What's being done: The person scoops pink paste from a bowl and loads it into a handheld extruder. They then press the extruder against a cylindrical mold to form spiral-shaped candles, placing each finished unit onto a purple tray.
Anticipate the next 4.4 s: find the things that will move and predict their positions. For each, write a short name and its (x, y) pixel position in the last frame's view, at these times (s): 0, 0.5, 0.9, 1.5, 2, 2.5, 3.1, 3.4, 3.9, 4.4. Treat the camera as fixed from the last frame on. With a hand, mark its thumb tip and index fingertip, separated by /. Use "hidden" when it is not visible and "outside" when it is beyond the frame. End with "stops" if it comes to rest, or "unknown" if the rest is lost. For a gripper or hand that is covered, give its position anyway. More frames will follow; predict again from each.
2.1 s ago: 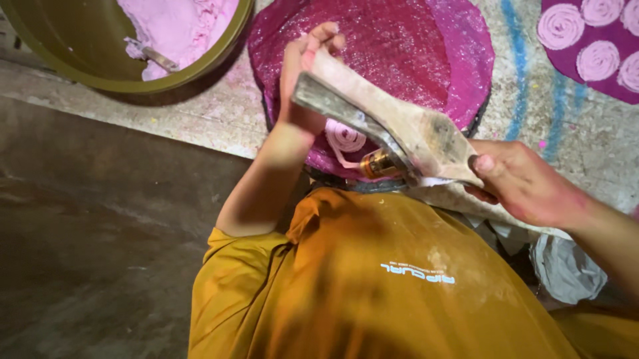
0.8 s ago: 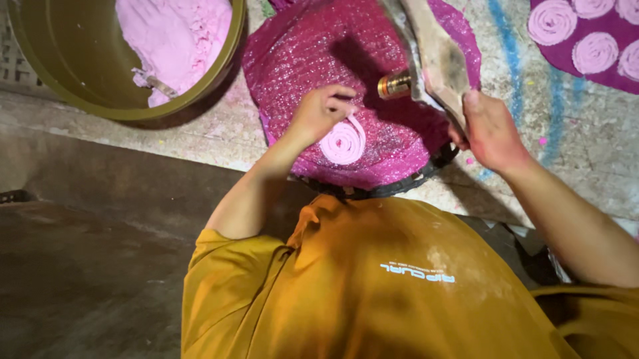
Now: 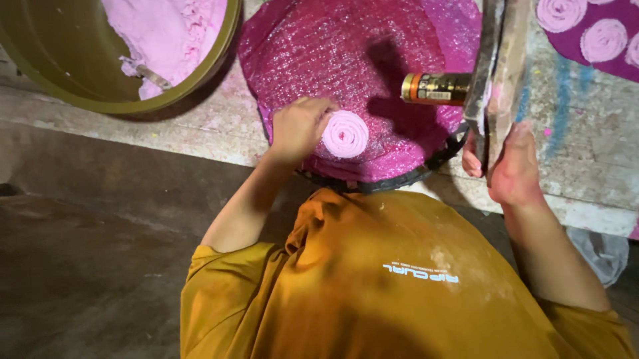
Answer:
wooden lever extruder with brass nozzle: (489, 85) (498, 88) (496, 94) (495, 111) (246, 317) (203, 292) outside outside outside outside
metal spoon: (150, 75) (150, 75) (150, 75) (150, 75) (150, 75) (150, 75) (150, 75) (124, 45) (118, 14) (121, 50)
left hand: (332, 115)/(335, 108) (323, 121)/(346, 94) (287, 91)/(296, 60) (129, 27)/outside (271, 329)/(295, 315) (202, 258)/(219, 243) (6, 70)/outside outside outside outside
right hand: (533, 122)/(474, 134) (538, 132)/(477, 143) (527, 144)/(464, 150) (495, 178)/(453, 166) outside/(323, 308) outside/(295, 352) outside (150, 53)/(159, 48) (131, 16)/(127, 10) (129, 43)/(115, 51)

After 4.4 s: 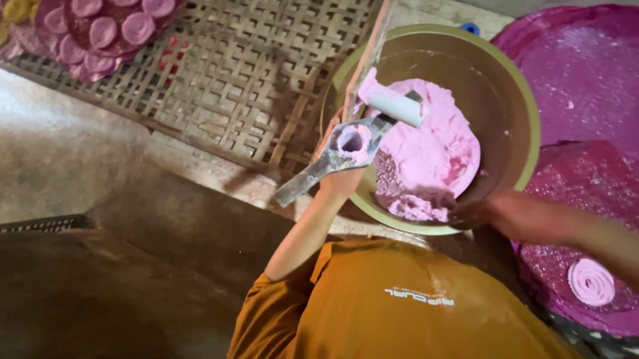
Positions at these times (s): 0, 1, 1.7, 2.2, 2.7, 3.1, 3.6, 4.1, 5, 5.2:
wooden lever extruder with brass nozzle: (357, 128) (394, 145) (388, 126) (374, 108) (375, 100) (393, 99) (500, 206) (558, 316) outside outside
metal spoon: (439, 212) (413, 157) (399, 144) (389, 130) (400, 140) (430, 137) (407, 167) (388, 192) stops
round tray lined with magenta mesh: (589, 234) (589, 234) (589, 234) (589, 234) (589, 234) (589, 234) (589, 234) (589, 234) outside outside
left hand: (377, 136)/(354, 108) (408, 162)/(395, 114) (400, 156)/(389, 102) (375, 119)/(361, 86) (384, 110)/(387, 80) (377, 82)/(374, 64) (442, 237)/(461, 227) (552, 301)/(574, 302) (567, 284)/(530, 241) (607, 288)/(626, 269)
right hand: (463, 216)/(439, 215) (472, 179)/(465, 165) (434, 167)/(431, 156) (425, 169)/(417, 136) (425, 171)/(424, 147) (472, 173)/(463, 147) (628, 200)/(632, 128) outside outside outside

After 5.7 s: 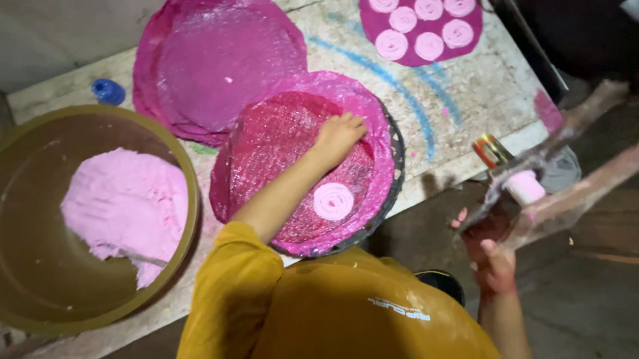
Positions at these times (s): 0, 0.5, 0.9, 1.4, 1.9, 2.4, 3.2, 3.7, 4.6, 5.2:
wooden lever extruder with brass nozzle: (524, 189) (449, 173) (340, 178) (311, 168) (315, 166) (306, 177) (309, 174) (302, 147) (343, 141) (337, 123)
left hand: (358, 137)/(363, 133) (354, 112)/(369, 91) (253, 150)/(263, 126) (216, 153)/(230, 139) (214, 145)/(227, 140) (198, 147)/(213, 145) (201, 143)/(215, 143) (192, 112)/(208, 110) (242, 97)/(264, 96) (308, 152)/(310, 135)
right hand: (487, 246)/(485, 207) (469, 227)/(436, 205) (390, 175)/(379, 205) (354, 166)/(350, 193) (362, 163)/(374, 192) (360, 170)/(369, 206) (362, 170)/(375, 208) (348, 147)/(359, 165) (393, 141)/(401, 173) (373, 136)/(372, 156)

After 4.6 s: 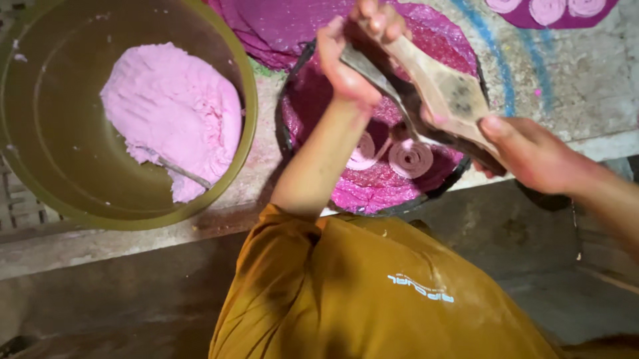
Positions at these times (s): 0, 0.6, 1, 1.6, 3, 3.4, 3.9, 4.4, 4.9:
wooden lever extruder with brass nozzle: (434, 105) (424, 83) (448, 82) (491, 128) (501, 144) (496, 144) (493, 130) (388, 135) (390, 119)
round tray lined with magenta mesh: (384, 108) (384, 108) (384, 108) (384, 108) (384, 108) (384, 108) (381, 118) (384, 94) (384, 94)
pink paste spiral: (410, 158) (410, 158) (410, 158) (410, 158) (410, 158) (410, 158) (416, 156) (438, 102) (438, 102)
pink paste spiral: (360, 152) (360, 152) (360, 152) (357, 164) (355, 153) (355, 153) (363, 161) (379, 155) (395, 149)
left hand: (339, 18)/(366, 23) (371, 107)/(378, 90) (340, 124)/(344, 104) (348, 141)/(350, 137) (319, 163)/(335, 147) (322, 153)/(336, 134) (308, 141)/(286, 120) (290, 63)/(324, 45) (282, 63)/(309, 48)
right hand: (489, 120)/(477, 159) (464, 109)/(449, 131) (492, 117)/(451, 123) (534, 180)/(472, 165) (536, 198)/(476, 172) (532, 196)/(472, 177) (531, 183)/(478, 161) (438, 137)/(415, 171) (437, 130)/(432, 148)

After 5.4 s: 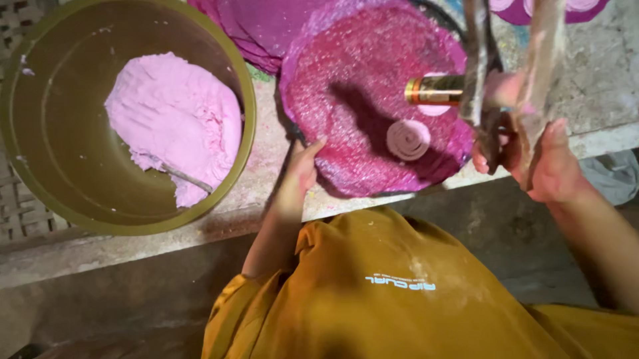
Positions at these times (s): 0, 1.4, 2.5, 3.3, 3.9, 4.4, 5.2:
wooden lever extruder with brass nozzle: (496, 88) (340, 112) (342, 99) (352, 99) (322, 137) (371, 104) (398, 74)
round tray lined with magenta mesh: (379, 97) (355, 105) stops
pink paste spiral: (434, 95) (401, 112) stops
pink paste spiral: (408, 140) (371, 152) stops
left hand: (325, 140)/(319, 123) (233, 76)/(259, 79) (226, 51)/(258, 58) (248, 48)/(274, 57) (210, 92)/(237, 101) (278, 44)/(301, 54) (347, 117)/(347, 94)
right hand: (570, 124)/(494, 113) (380, 114)/(397, 137) (388, 97)/(402, 123) (396, 99)/(415, 123) (367, 137)/(387, 169) (417, 108)/(431, 139) (439, 89)/(437, 120)

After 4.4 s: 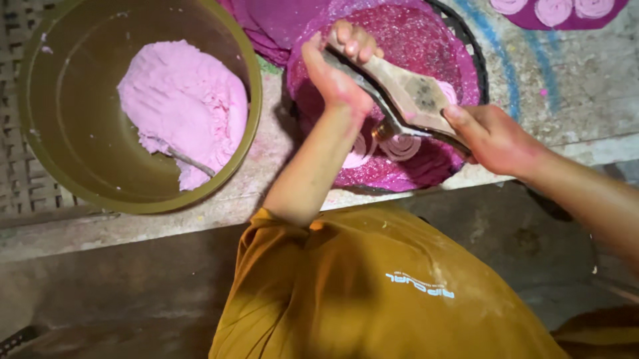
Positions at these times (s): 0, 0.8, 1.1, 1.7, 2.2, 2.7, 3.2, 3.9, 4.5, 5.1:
wooden lever extruder with brass nozzle: (404, 102) (432, 76) (456, 79) (483, 111) (499, 123) (493, 127) stops
pink paste spiral: (357, 150) (351, 155) (349, 155) (346, 157) (342, 159) (338, 160) (343, 158) (332, 159) stops
left hand: (320, 31)/(341, 44) (373, 115)/(375, 93) (336, 125)/(338, 109) (325, 145)/(328, 126) (343, 120)/(341, 100) (329, 125)/(331, 106) (328, 139)/(334, 113) (163, 88)/(159, 77) (310, 152)/(325, 131) (306, 150)/(319, 131)
right hand: (451, 111)/(459, 145) (473, 95)/(466, 127) (495, 111)/(454, 113) (517, 149)/(468, 147) (534, 162)/(479, 167) (526, 165)/(474, 170) (523, 166)/(473, 164) (526, 165)/(474, 172) (522, 160)/(468, 162) (523, 163)/(473, 157)

